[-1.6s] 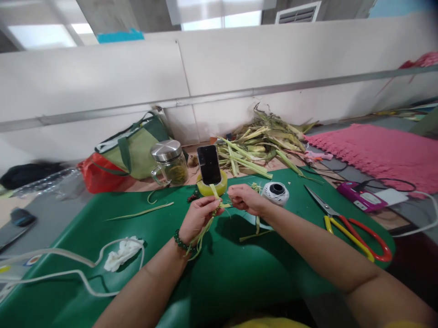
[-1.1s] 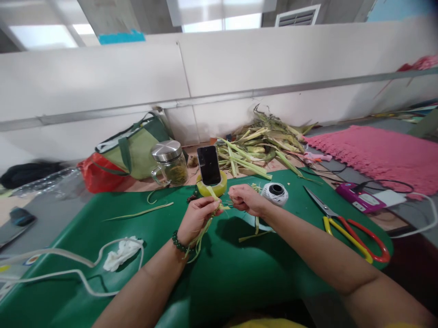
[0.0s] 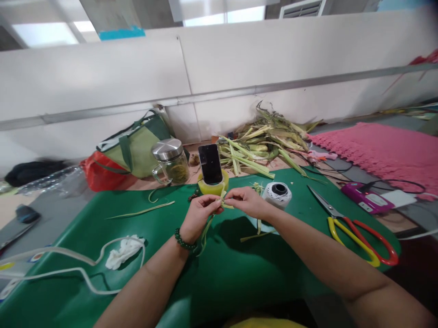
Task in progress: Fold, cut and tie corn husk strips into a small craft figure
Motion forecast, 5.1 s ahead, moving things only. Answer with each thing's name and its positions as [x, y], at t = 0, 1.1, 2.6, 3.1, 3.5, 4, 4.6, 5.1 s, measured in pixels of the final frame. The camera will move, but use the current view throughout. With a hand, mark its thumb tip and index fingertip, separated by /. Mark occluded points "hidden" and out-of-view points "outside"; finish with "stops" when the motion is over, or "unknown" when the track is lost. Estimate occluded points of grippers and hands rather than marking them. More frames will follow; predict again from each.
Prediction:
green corn husk figure: [216, 211] [221, 220] [217, 214] [214, 212] stops
left hand: [226, 201]/[223, 201] [232, 214]/[227, 213] [228, 206]/[226, 205] [224, 203]/[222, 202] [220, 202]/[219, 201] [220, 203]/[218, 198] [223, 204]/[221, 200] [225, 202]/[223, 202]
right hand: [223, 201]/[226, 206] [223, 203]/[229, 206] [226, 205]/[238, 214] [223, 203]/[226, 208] [237, 190]/[236, 185] [222, 210]/[227, 216] [229, 205]/[234, 214] [235, 189]/[231, 187]

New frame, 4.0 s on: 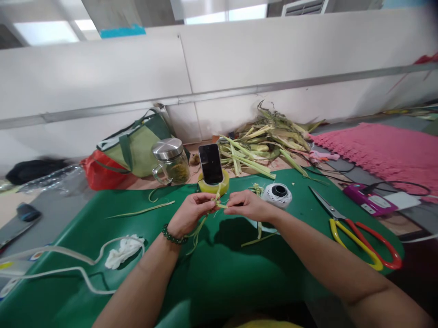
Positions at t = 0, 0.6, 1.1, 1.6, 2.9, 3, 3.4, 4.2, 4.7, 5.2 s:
green corn husk figure: [212, 210] [214, 209] [214, 211] [216, 217] [220, 212] [220, 213] [220, 216] [217, 222] [215, 223] [220, 220]
left hand: [220, 204]/[218, 198] [224, 204]/[222, 200] [226, 203]/[223, 202] [229, 205]/[228, 205] [224, 201]/[225, 205] [225, 202]/[226, 206] [225, 204]/[225, 211] [228, 210]/[226, 215] [227, 216]/[223, 214] [220, 213]/[223, 215]
right hand: [222, 211]/[227, 216] [229, 205]/[234, 215] [236, 189]/[232, 187] [220, 202]/[220, 203] [220, 196]/[228, 203] [220, 197]/[228, 204] [231, 205]/[229, 203] [226, 205]/[228, 206] [227, 213]/[225, 214] [227, 209]/[223, 208]

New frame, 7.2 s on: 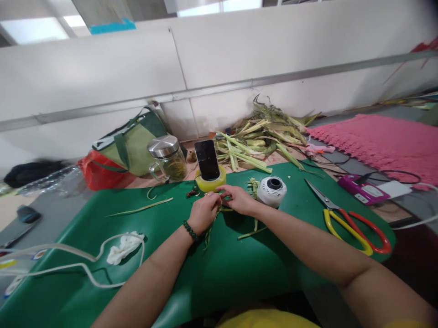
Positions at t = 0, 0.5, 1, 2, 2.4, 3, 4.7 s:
right hand: [223, 203]/[214, 192] [226, 200]/[217, 189] [241, 203]/[232, 201] [226, 200]/[230, 201] [226, 200]/[229, 204] [218, 203]/[222, 209] [225, 197]/[222, 199]

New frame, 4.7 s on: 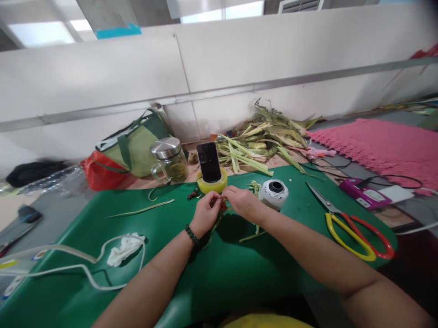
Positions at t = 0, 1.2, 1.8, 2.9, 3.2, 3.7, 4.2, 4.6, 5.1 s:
green corn husk figure: [221, 213] [216, 219] [216, 219] [219, 216] [219, 216] [218, 220] [220, 220] [218, 218] [220, 222]
left hand: [222, 200]/[222, 203] [220, 196]/[217, 196] [219, 203]/[218, 200] [219, 209]/[220, 206] [219, 207]/[221, 205] [220, 203]/[221, 211] [220, 206]/[219, 211] [217, 202]/[218, 209] [213, 208]/[211, 216]
right hand: [227, 199]/[223, 201] [223, 206]/[225, 209] [220, 207]/[218, 206] [220, 204]/[224, 210] [222, 205]/[224, 210] [221, 205]/[224, 209] [224, 205]/[223, 209] stops

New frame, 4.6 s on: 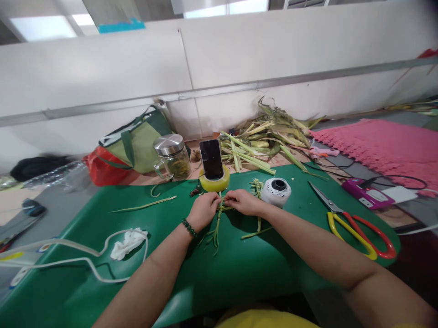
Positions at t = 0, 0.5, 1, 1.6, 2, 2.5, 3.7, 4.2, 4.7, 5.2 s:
green corn husk figure: [220, 215] [222, 219] [220, 214] [218, 211] [218, 208] [212, 215] [207, 207] [208, 206] [227, 215] [226, 203]
red and yellow handled scissors: [345, 220] [345, 220] [345, 220] [345, 220] [345, 220] [345, 220] [345, 220] [343, 218] [322, 235] [292, 260]
left hand: [220, 199]/[220, 206] [215, 205]/[213, 212] [219, 196]/[214, 203] [219, 196]/[215, 204] [218, 192]/[214, 201] [230, 205]/[229, 202] [220, 192]/[214, 195] [219, 191]/[211, 192] [228, 198]/[228, 196] [228, 197]/[227, 199]
right hand: [226, 203]/[226, 207] [227, 205]/[226, 210] [233, 203]/[231, 208] [222, 202]/[227, 206] [225, 202]/[226, 202] [221, 202]/[219, 203] [244, 178]/[239, 169] [343, 214]/[340, 215] unknown

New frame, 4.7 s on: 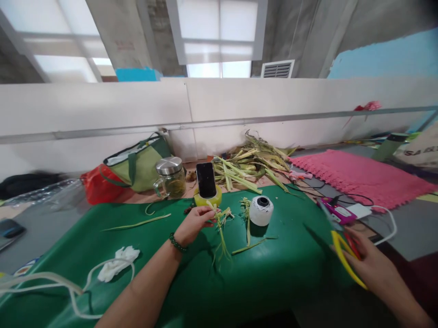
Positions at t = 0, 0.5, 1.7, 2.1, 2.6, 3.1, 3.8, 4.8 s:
green corn husk figure: [220, 228] [219, 217] [218, 213] [216, 212] [215, 212] [213, 216] [213, 217] [218, 215]
red and yellow handled scissors: [302, 245] [276, 267] [256, 262] [255, 260] [256, 260] [255, 263] [256, 262] [267, 255]

